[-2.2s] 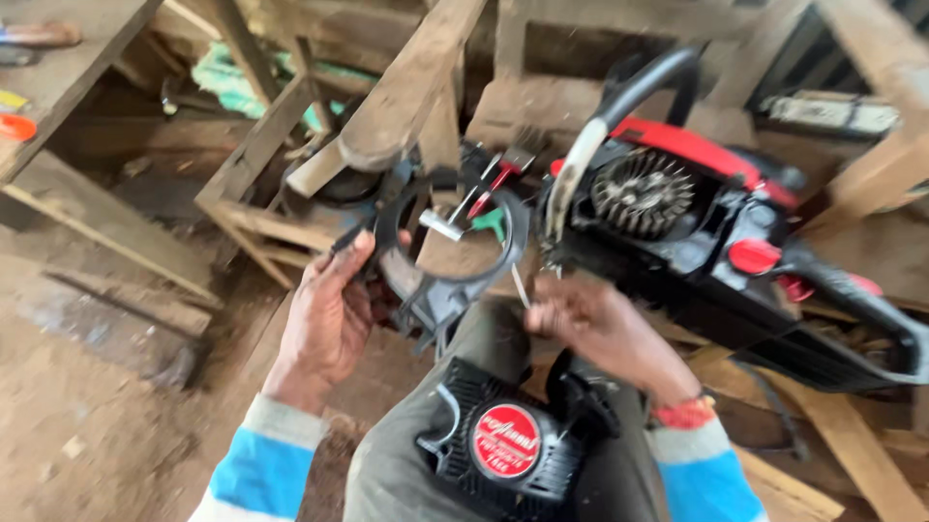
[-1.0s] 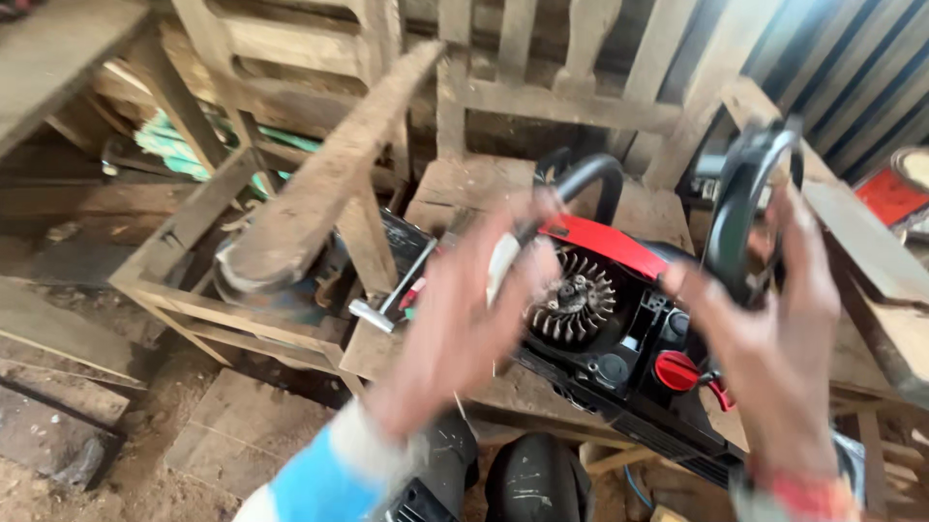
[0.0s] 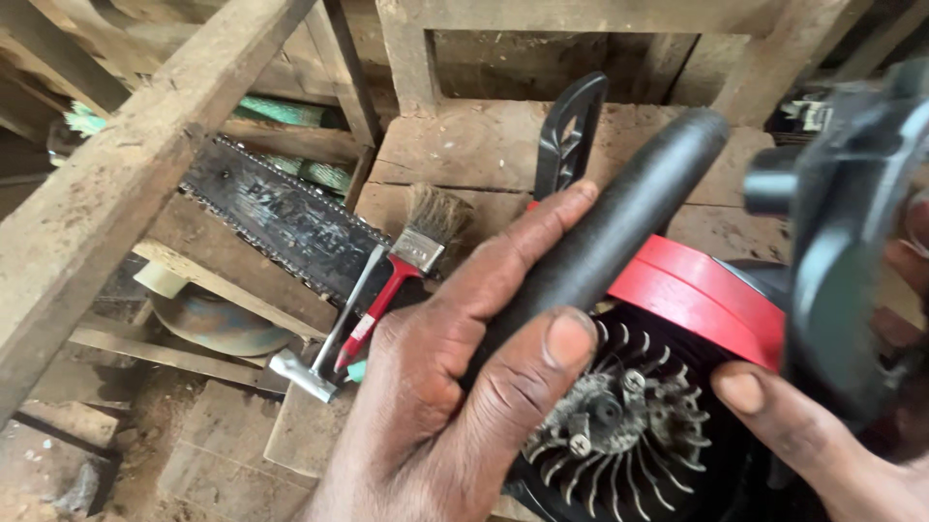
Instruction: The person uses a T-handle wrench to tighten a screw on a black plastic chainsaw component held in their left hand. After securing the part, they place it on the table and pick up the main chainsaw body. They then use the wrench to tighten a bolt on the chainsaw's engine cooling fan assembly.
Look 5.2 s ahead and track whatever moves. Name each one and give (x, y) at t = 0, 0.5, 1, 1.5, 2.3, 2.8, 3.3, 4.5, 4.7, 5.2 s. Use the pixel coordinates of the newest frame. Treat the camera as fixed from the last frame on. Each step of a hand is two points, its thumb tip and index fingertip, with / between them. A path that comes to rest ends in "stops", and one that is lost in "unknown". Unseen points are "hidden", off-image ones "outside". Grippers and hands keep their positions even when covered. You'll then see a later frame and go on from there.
black plastic ring-shaped fan shroud: (856, 254) (817, 281) (810, 288) (802, 294) (654, 501) (612, 445) (612, 470) (700, 483) (729, 503) (682, 428)
red and black chainsaw: (653, 428) (645, 417) (650, 411) (654, 429) (683, 406) (670, 404) (674, 397) (705, 409) (688, 386) (693, 400)
left hand: (601, 299)/(578, 195) (587, 323)/(574, 240) (600, 326)/(594, 236) (591, 318)/(595, 230) (584, 240)/(605, 187) (581, 247)/(604, 185) (567, 241)/(586, 175) (606, 376)/(532, 230) outside/(798, 422) (760, 499)/(756, 362)
right hand: (713, 369)/(847, 225) (691, 366)/(866, 246) (685, 364)/(875, 241) (693, 374)/(867, 233) outside/(668, 324) (605, 512)/(656, 288) (585, 508)/(653, 307) (773, 357)/(805, 297) (778, 356)/(802, 308) (792, 367)/(820, 324)

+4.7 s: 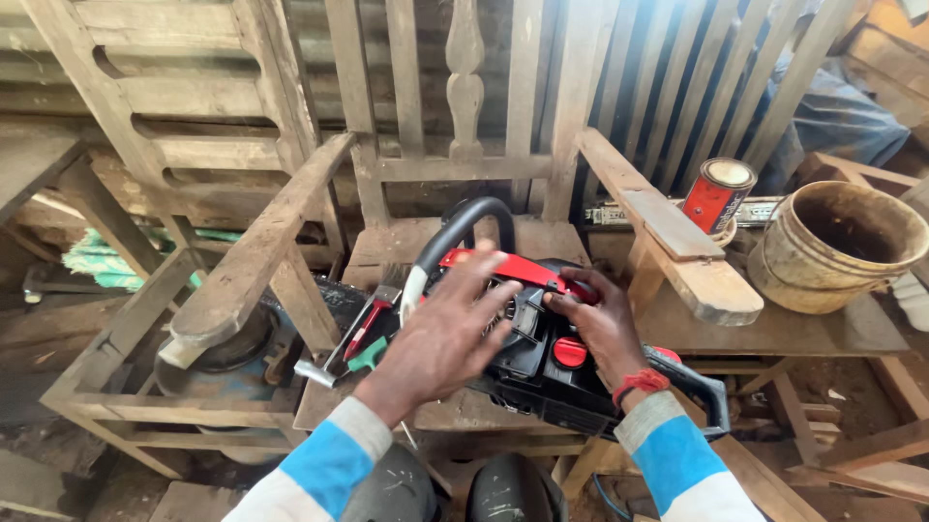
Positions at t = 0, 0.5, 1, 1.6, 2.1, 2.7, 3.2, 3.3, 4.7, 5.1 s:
left hand: (507, 327)/(512, 281) (530, 340)/(530, 292) (530, 340)/(528, 293) (546, 328)/(513, 262) (547, 326)/(520, 266) (541, 324)/(513, 265) (543, 324)/(513, 265) (544, 325)/(514, 266) (517, 364)/(512, 308) (554, 372)/(549, 327)
right hand: (551, 298)/(562, 277) (558, 302)/(568, 281) (558, 303)/(570, 282) (561, 299)/(573, 288) (560, 298)/(572, 288) (560, 294)/(574, 284) (557, 296)/(564, 287) (557, 297)/(566, 288) (591, 277)/(579, 285) (587, 279)/(578, 283)

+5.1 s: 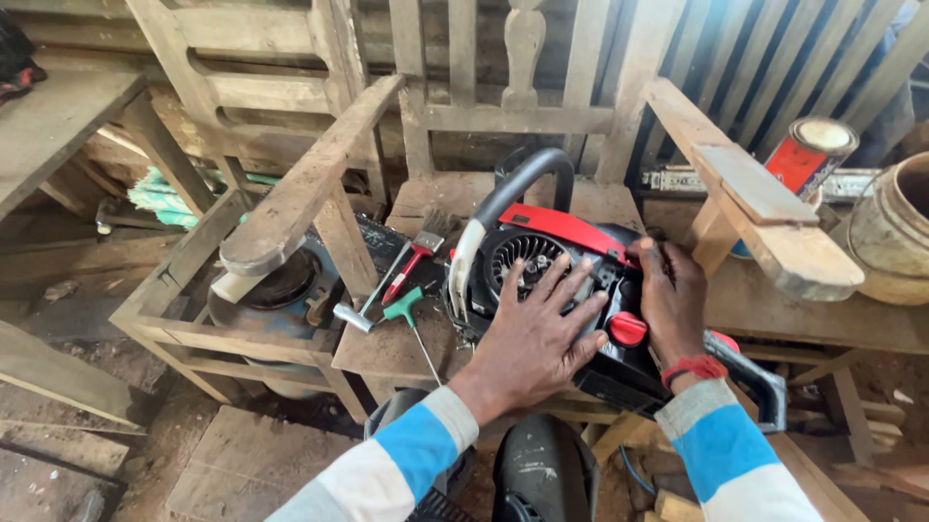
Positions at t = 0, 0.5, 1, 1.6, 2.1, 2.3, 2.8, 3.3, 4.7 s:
black plastic ring-shaped fan shroud: (537, 278) (543, 277) (542, 276) (586, 174) (419, 175) (450, 208) (430, 236) (430, 236) hidden
red and black chainsaw: (584, 312) (582, 308) (582, 307) (583, 308) (570, 303) (572, 304) (574, 310) (575, 308) (560, 302)
silver T-handle socket wrench: (366, 304) (366, 304) (366, 304) (366, 304) (366, 304) (366, 304) (366, 304) (379, 344) (661, 170)
left hand: (603, 341)/(600, 293) (571, 317)/(520, 254) (554, 322)/(530, 289) (585, 233)/(583, 216) (424, 195)/(418, 187) (450, 221)/(446, 209) (396, 273)/(394, 245) (402, 281)/(386, 224) (536, 165)/(535, 163)
right hand: (647, 243)/(634, 248) (643, 240)/(632, 247) (641, 240)/(633, 250) (644, 240)/(636, 246) (630, 244)/(626, 250) (631, 243)/(630, 249) (635, 246)/(636, 250) (632, 245)/(639, 246) (587, 190)/(580, 218)

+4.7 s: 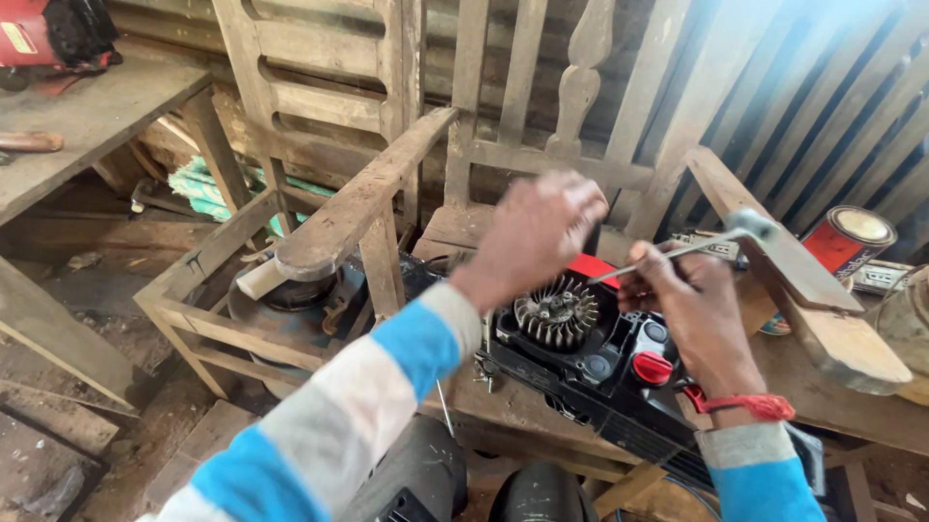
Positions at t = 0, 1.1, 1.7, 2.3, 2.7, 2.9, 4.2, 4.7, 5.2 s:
silver T-handle socket wrench: (718, 239) (646, 242) (633, 245) (529, 228) (513, 234) (509, 240) (596, 203) (564, 202) (558, 204)
left hand: (593, 215)/(590, 213) (570, 234)/(587, 225) (579, 220)/(593, 201) (582, 218)/(590, 197) (582, 219)/(591, 198) (582, 217)/(591, 197) (597, 178)/(589, 180) (607, 216)/(618, 209) (595, 246)/(591, 247)
right hand: (639, 246)/(627, 271) (618, 281)/(628, 286) (599, 274)/(597, 263) (539, 288)/(533, 282) (519, 299)/(517, 278) (516, 304)/(520, 295) (592, 245)/(593, 251) (554, 278)/(565, 272) (552, 287)/(567, 284)

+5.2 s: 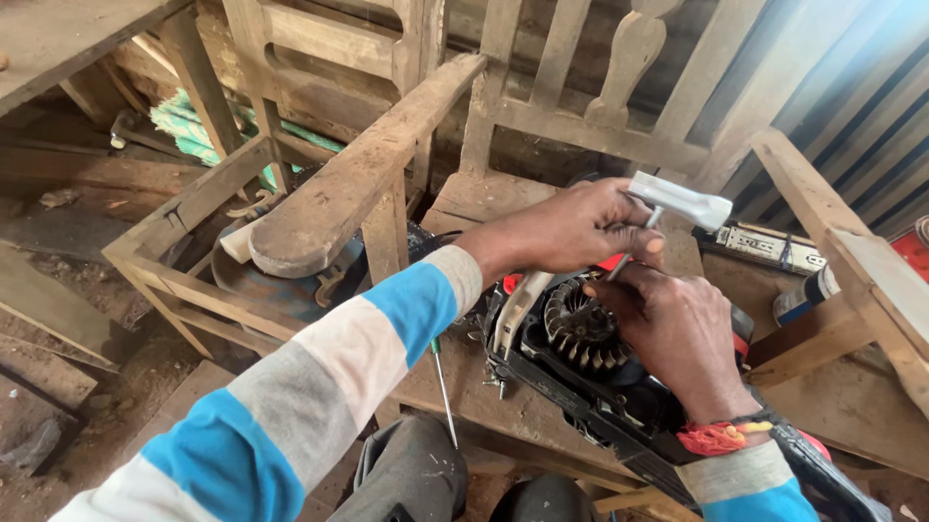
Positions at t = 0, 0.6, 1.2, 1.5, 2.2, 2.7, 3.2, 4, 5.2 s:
silver T-handle socket wrench: (659, 215) (645, 210) (624, 209) (625, 207) (616, 208) (615, 203) (614, 208) (663, 208) (703, 226)
left hand: (657, 250)/(647, 247) (652, 241)/(641, 253) (631, 234)/(619, 253) (633, 234)/(616, 253) (630, 232)/(613, 250) (629, 230)/(613, 249) (633, 235)/(608, 258) (673, 235)/(655, 223) (676, 283)/(648, 238)
right hand: (594, 293)/(611, 289) (590, 291)/(610, 286) (573, 293)/(583, 281) (575, 293)/(585, 278) (579, 296)/(593, 284) (569, 298)/(595, 298) (578, 299)/(589, 294) (623, 269)/(628, 257) (636, 300)/(643, 294)

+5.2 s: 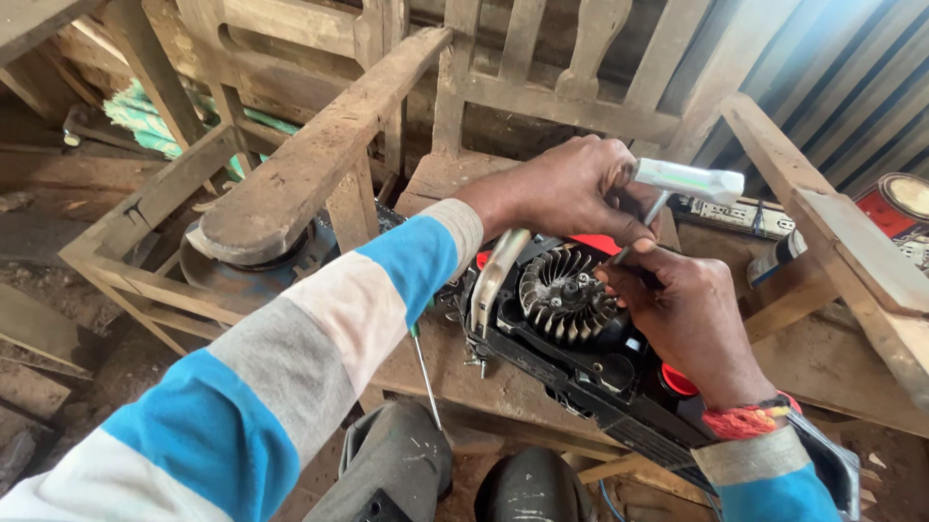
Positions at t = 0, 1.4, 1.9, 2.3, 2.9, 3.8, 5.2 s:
silver T-handle socket wrench: (668, 194) (665, 193) (664, 190) (662, 190) (666, 193) (644, 193) (640, 193)
left hand: (644, 253)/(616, 210) (641, 252)/(595, 201) (641, 250)/(614, 216) (641, 252)/(619, 210) (639, 251)/(598, 211) (633, 247)/(592, 222) (626, 246)/(620, 230)
right hand: (605, 273)/(613, 267) (607, 276)/(621, 270) (601, 282)/(612, 274) (604, 280)/(617, 274) (602, 281)/(614, 270) (584, 287)/(605, 282) (576, 297)/(583, 287)

